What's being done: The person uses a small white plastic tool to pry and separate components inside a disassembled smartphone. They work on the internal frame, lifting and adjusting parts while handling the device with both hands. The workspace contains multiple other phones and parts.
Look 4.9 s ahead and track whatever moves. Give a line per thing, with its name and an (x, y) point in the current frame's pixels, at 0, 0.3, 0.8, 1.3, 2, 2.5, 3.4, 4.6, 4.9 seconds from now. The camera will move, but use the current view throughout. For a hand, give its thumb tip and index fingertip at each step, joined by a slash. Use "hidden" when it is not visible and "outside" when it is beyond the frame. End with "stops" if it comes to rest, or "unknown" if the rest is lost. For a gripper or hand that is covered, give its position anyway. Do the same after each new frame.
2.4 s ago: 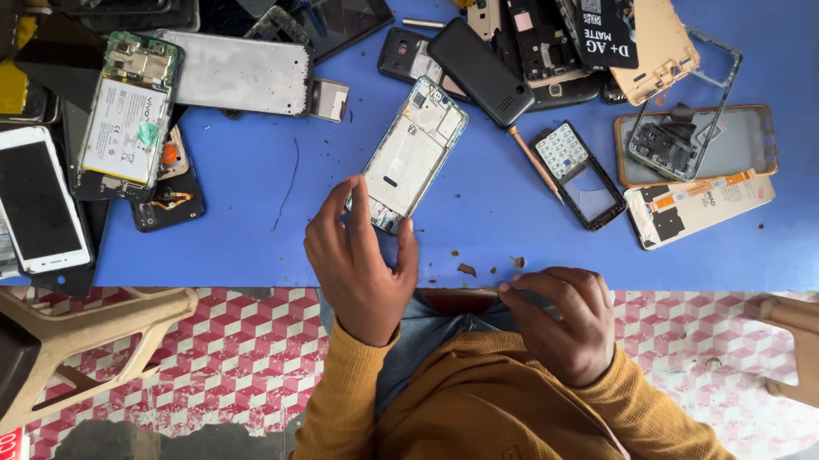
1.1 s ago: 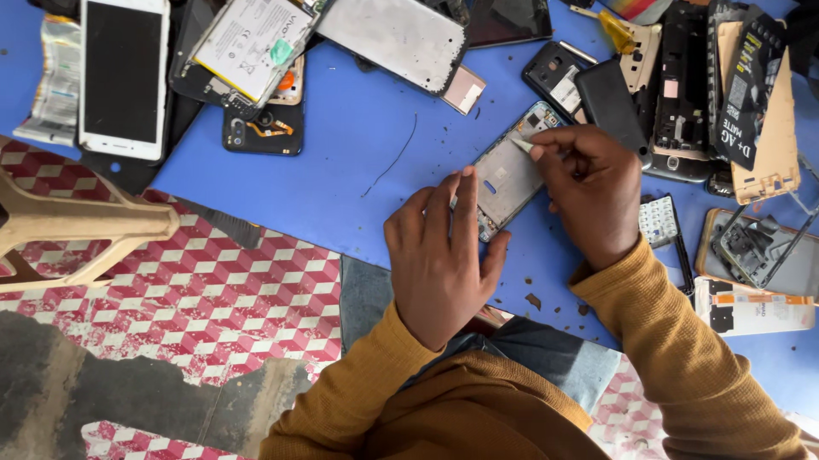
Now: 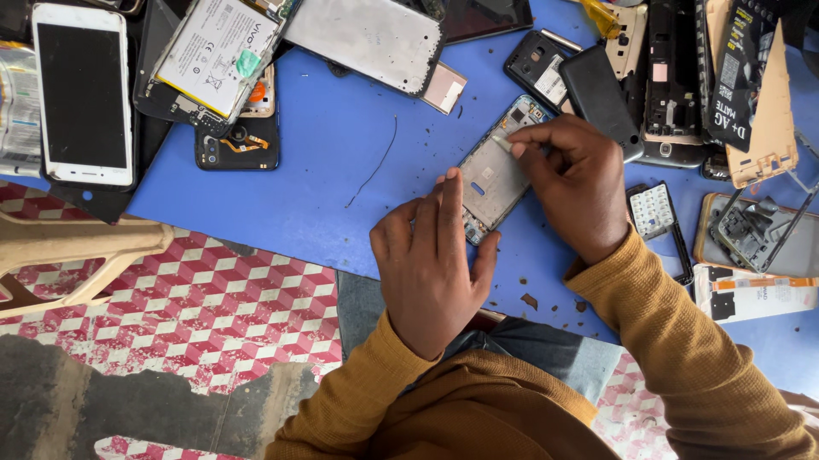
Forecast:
disassembled smartphone frame with blue rim: (499, 169) (498, 170) (499, 168) (498, 169) (496, 169) (498, 170) (506, 171) (520, 175) (523, 176)
small white pry tool: (503, 143) (507, 137) (502, 142) (501, 138) (484, 160) (482, 161) (480, 166) (478, 185) (478, 183)
right hand: (520, 145)/(514, 140) (523, 143)/(518, 137) (519, 147)/(514, 140) (520, 142)/(513, 135) (501, 166)/(496, 157) (500, 165)/(497, 158) (498, 167)/(493, 161) (492, 182)/(487, 176) (493, 182)/(488, 178)

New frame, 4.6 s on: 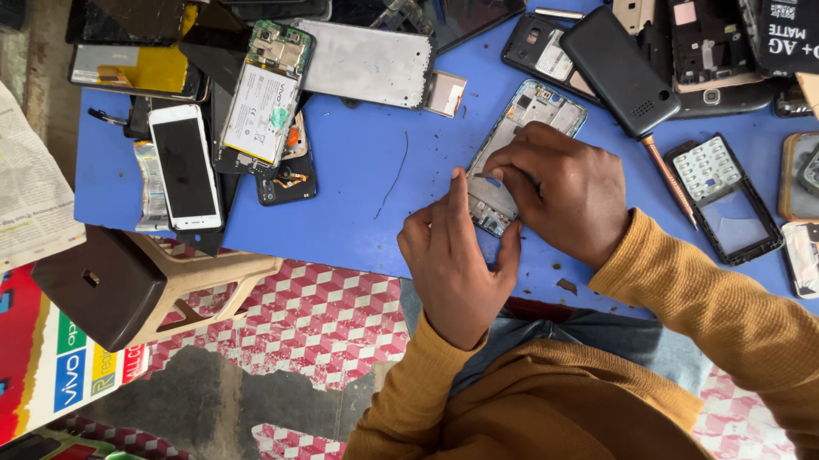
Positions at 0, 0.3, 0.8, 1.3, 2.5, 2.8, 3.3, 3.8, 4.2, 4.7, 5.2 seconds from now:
disassembled smartphone frame with blue rim: (520, 157) (523, 157) (521, 158) (519, 157) (511, 154) (514, 154) (516, 158) (514, 156) (516, 155) (514, 155) (503, 154)
right hand: (498, 169)/(491, 165) (500, 168)/(493, 166) (499, 171)/(494, 169) (500, 170)/(495, 168) (512, 172)/(496, 162) (524, 193)/(497, 172) (512, 210)/(485, 168) (519, 196)/(496, 177) (508, 193)/(490, 176) (521, 194)/(490, 179) (544, 127)/(539, 127)

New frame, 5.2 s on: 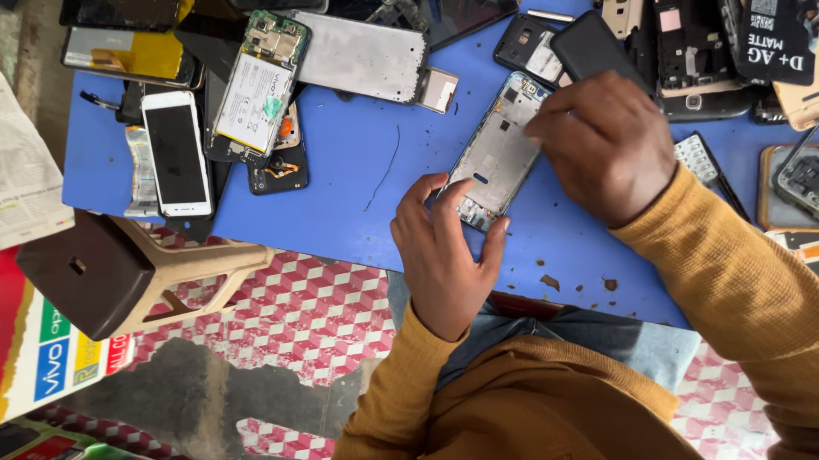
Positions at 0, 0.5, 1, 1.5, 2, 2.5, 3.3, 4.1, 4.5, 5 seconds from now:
disassembled smartphone frame with blue rim: (498, 151) (505, 159) (493, 194) (408, 175) (478, 158) (490, 169) (490, 167) (495, 171) (498, 174) (493, 182)
small white pry tool: hidden hidden hidden hidden hidden (515, 132) (504, 147) (523, 115) (522, 116) (522, 129)
left hand: (502, 218)/(461, 180) (468, 221)/(449, 198) (485, 257)/(483, 257) (400, 246)/(401, 237) (450, 209)/(421, 163) (503, 232)/(442, 191) (502, 228)/(443, 189) (504, 231)/(444, 192) (507, 234)/(446, 196) (487, 240)/(445, 193)
right hand: (538, 125)/(532, 124) (604, 80)/(608, 87) (644, 67)/(645, 69) (654, 72)/(648, 67) (552, 125)/(552, 111) (530, 142)/(522, 127) (522, 150)/(509, 141) (546, 120)/(538, 121) (527, 128)/(523, 109) (538, 127)/(535, 127)

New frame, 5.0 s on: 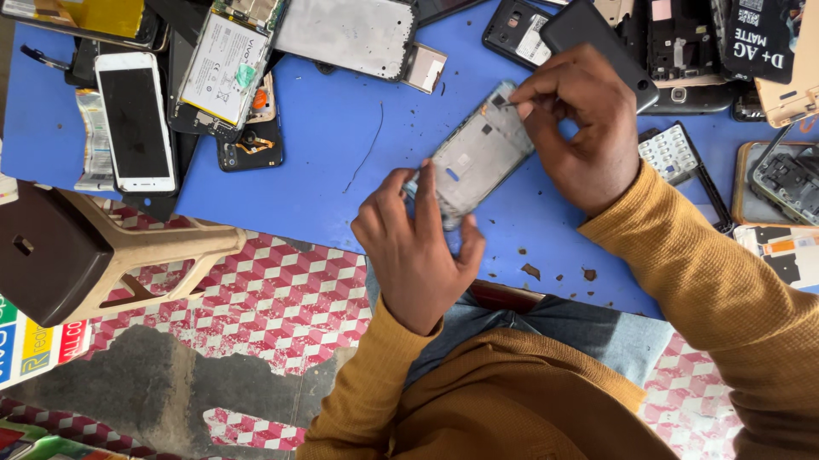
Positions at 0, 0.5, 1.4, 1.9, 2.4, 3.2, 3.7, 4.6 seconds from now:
disassembled smartphone frame with blue rim: (476, 155) (461, 156) (446, 168) stops
small white pry tool: (509, 102) (513, 122) (491, 130) (493, 132) (495, 133) (494, 137) (488, 136) (481, 134)
left hand: (466, 215)/(427, 162) (477, 194)/(449, 141) (460, 214)/(479, 188) stops
right hand: (525, 102)/(523, 101) (535, 126)/(521, 116) (506, 136)/(503, 122) (508, 137)/(504, 126) (510, 138)/(507, 127) (512, 142)/(505, 128) (506, 150)/(500, 129) (497, 146)/(497, 135)

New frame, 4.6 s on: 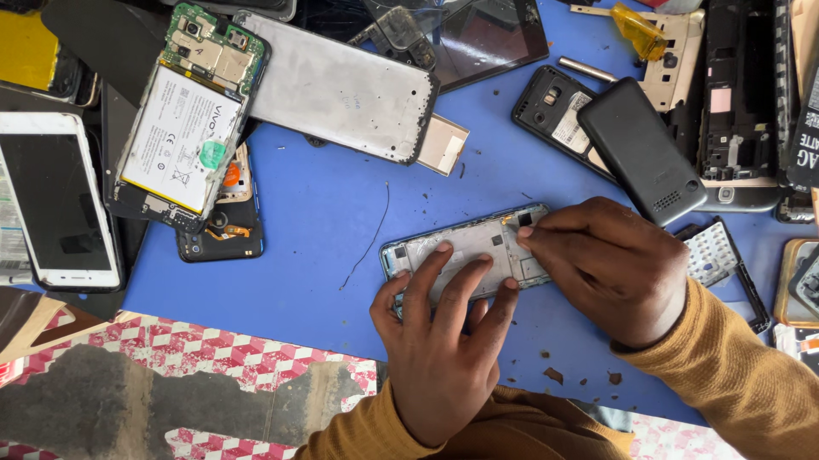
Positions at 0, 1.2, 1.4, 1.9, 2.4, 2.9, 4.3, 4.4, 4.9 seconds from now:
small white pry tool: (513, 226) (515, 228) (514, 229) (514, 228) (513, 224) (613, 227) (554, 229) (554, 229) (561, 227)
left hand: (485, 308)/(510, 287) (485, 308)/(511, 287) (485, 307)/(510, 287) (485, 308)/(510, 289) (485, 308)/(510, 289) (492, 306)/(508, 286) (501, 302)/(511, 288) stops
right hand: (531, 242)/(534, 234) (538, 244)/(533, 231) (539, 244)/(531, 230) (537, 246)/(530, 231) (540, 241)/(531, 229) (641, 240)/(636, 233) (576, 237)/(571, 222) (576, 238)/(572, 223) (585, 233)/(577, 221)

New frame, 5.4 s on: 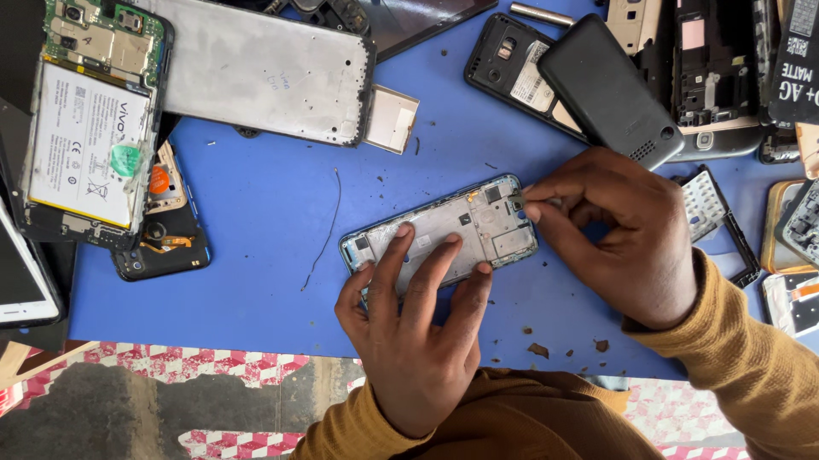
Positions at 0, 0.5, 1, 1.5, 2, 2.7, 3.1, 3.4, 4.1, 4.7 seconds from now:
small white pry tool: (516, 199) (496, 230) (492, 232) (492, 232) (497, 234) (495, 235) (492, 245) (506, 215) (497, 226) (495, 232)
right hand: (531, 210)/(534, 192) (514, 239)/(514, 223) (515, 233)/(513, 224) (514, 236)/(512, 227) (517, 236)/(513, 227) (518, 236)/(512, 228) (512, 247)/(511, 238) (523, 219)/(526, 208) (515, 233)/(516, 220) (519, 246)/(515, 233)

